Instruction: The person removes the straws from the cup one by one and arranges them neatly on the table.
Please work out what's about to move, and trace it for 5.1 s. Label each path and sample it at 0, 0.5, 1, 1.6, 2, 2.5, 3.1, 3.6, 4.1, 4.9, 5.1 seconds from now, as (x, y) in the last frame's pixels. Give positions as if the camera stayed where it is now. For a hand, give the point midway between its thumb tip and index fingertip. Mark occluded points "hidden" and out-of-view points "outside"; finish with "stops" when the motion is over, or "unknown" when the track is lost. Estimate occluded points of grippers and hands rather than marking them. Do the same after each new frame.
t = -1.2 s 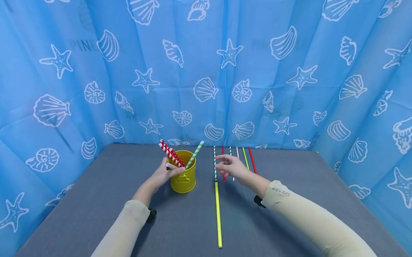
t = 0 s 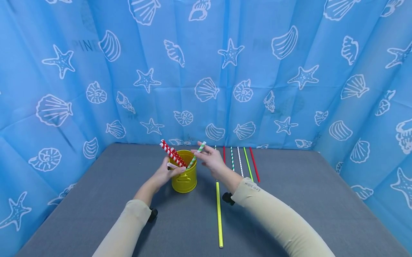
thick green and white striped straw: (195, 157) (204, 149) (220, 143) (227, 176) (233, 194) (233, 210) (230, 214) stops
right hand: (200, 147) (214, 132) (235, 116) (232, 150) (233, 168) (231, 185) (227, 192) (232, 197) (231, 201) (229, 189) (222, 173)

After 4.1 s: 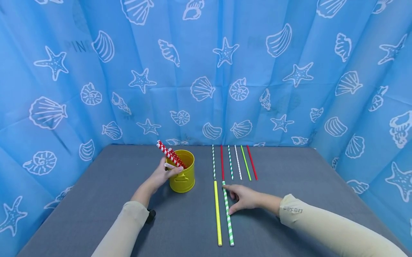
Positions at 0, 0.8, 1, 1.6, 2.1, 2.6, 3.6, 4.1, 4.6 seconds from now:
red straw with small white stars: (178, 158) (178, 158) (178, 158) (178, 158) (177, 159) (187, 152) (220, 141) (233, 169) (239, 195)
right hand: (228, 199) (227, 187) (220, 172) (187, 152) (178, 155) (189, 142) (229, 118) (235, 142) (238, 167)

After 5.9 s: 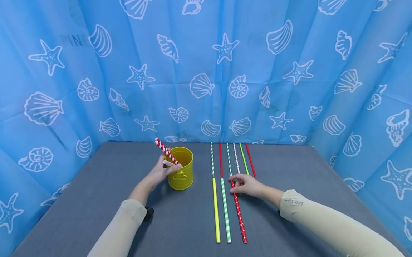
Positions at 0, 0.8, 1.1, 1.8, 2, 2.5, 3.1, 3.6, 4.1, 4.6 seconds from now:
red straw with white hearts: (167, 154) (167, 154) (167, 154) (167, 154) (167, 154) (167, 154) (166, 154) (170, 151) (190, 134) (210, 137)
right hand: (234, 185) (234, 186) (236, 176) (204, 146) (192, 147) (175, 152) (171, 156) (172, 151) (196, 117) (213, 118)

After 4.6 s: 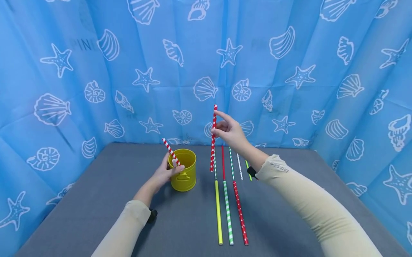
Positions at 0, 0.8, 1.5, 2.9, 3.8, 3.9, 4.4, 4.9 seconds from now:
red straw with white hearts: (213, 138) (240, 170) (248, 195) (251, 214) (247, 214) (247, 214) (248, 214) (251, 213)
right hand: (217, 120) (240, 151) (246, 175) (245, 194) (238, 168) (240, 176) (243, 195) (246, 195)

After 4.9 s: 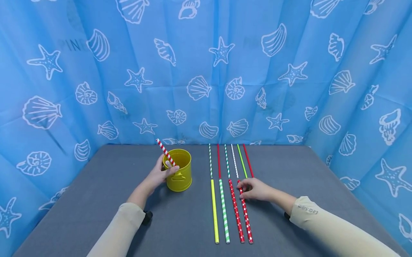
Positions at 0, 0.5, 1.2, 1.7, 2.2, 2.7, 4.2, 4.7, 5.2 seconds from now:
red and white striped straw: (168, 155) (168, 155) (168, 155) (168, 155) (167, 153) (170, 151) (240, 163) (251, 189) (255, 205)
right hand: (242, 193) (242, 193) (233, 168) (193, 153) (170, 151) (173, 145) (243, 144) (249, 167) (253, 180)

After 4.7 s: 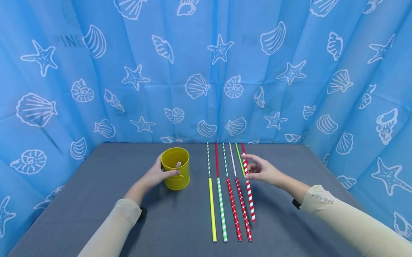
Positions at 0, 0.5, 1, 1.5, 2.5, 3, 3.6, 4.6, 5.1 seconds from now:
red and white striped straw: (249, 188) (254, 204) (256, 211) (255, 213) (253, 226) stops
right hand: (248, 166) (251, 179) (250, 187) (249, 190) (242, 157) (212, 154) (189, 161) (182, 164) (195, 151)

